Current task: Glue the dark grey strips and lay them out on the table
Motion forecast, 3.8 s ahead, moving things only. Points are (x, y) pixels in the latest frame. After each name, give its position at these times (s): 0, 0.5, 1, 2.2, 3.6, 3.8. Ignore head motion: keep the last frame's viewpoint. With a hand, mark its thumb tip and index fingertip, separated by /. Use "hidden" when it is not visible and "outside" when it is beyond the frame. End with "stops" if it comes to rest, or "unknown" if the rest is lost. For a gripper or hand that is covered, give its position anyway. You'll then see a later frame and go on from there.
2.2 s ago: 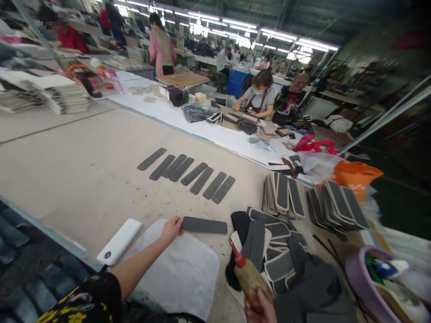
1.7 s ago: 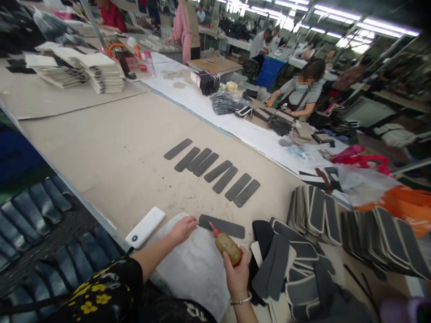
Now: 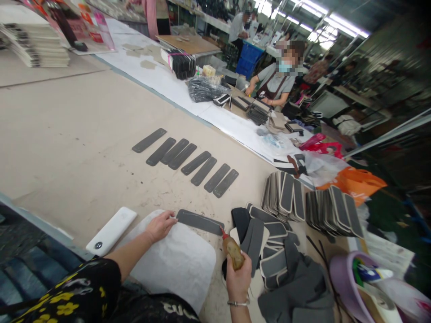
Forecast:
glue bottle with red nozzle: (232, 251) (202, 242) hidden (194, 238) (237, 253) (235, 259)
right hand: (231, 256)/(242, 252) (202, 249)/(211, 241) unknown

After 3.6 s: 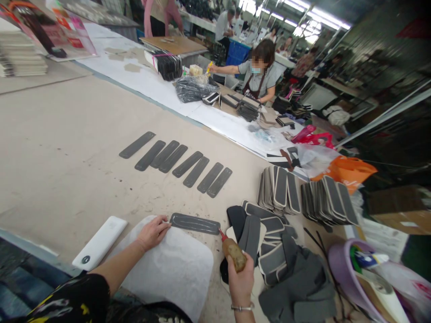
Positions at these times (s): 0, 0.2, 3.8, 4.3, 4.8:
dark grey strip: (195, 224) (195, 224) (235, 182) stops
dark grey strip: (251, 236) (251, 236) (257, 254) (197, 219) (193, 219)
left hand: (167, 228)/(170, 227) (168, 228)/(170, 227) (263, 258)/(265, 250) (179, 207)/(184, 213) (166, 225)/(173, 223)

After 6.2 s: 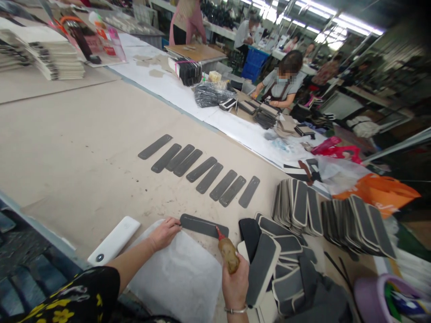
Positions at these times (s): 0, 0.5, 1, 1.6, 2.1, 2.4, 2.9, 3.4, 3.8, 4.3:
glue bottle with red nozzle: (228, 253) (214, 255) (221, 256) (201, 251) (235, 265) (207, 249) (196, 247) (240, 262) (242, 266) (240, 267)
right hand: (227, 261)/(235, 253) (214, 264)/(224, 256) (219, 264)/(228, 256) (202, 260)/(209, 250) (231, 271)/(243, 266) (206, 257)/(216, 249) (197, 254)/(205, 244) (238, 267)/(251, 263) (239, 271)/(252, 267) (237, 273)/(250, 269)

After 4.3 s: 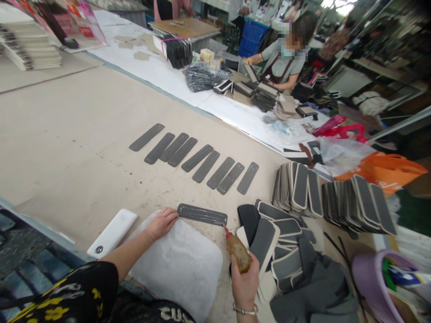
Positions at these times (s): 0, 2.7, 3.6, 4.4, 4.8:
glue bottle with red nozzle: (238, 251) (227, 251) outside (249, 288) (208, 241)
dark grey strip: (202, 215) (130, 134) stops
dark grey strip: (263, 243) (263, 243) (267, 255) (202, 218) (200, 215)
left hand: (177, 219)/(180, 217) (118, 141)/(119, 143) (250, 282)/(253, 274) (178, 213)/(179, 213) (172, 227)/(179, 219)
right hand: (235, 257)/(248, 252) (230, 256)/(242, 253) outside (256, 302)/(262, 284) (206, 250)/(218, 239)

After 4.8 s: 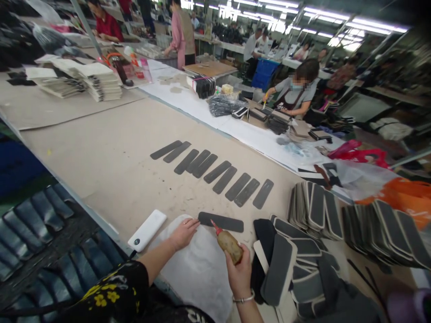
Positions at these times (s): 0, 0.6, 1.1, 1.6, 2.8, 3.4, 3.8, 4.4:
glue bottle with red nozzle: (229, 245) (216, 233) (247, 244) (221, 242) (244, 250) (256, 249) (244, 252) (215, 235)
right hand: (227, 252)/(238, 244) (217, 241)/(222, 232) (245, 249)/(254, 244) (221, 248)/(227, 239) (243, 257)/(253, 251) (255, 253)/(265, 250) (241, 257)/(252, 253) (215, 240)/(223, 234)

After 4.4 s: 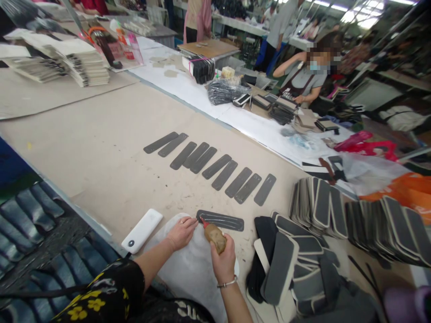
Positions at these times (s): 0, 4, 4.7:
glue bottle with red nozzle: (214, 237) (273, 301) outside
dark grey strip: (220, 221) (129, 165) (133, 175)
left hand: (192, 230)/(200, 224) (142, 181)/(142, 181) (274, 315)/(278, 299)
right hand: (215, 243)/(223, 235) (280, 314)/(290, 307) outside

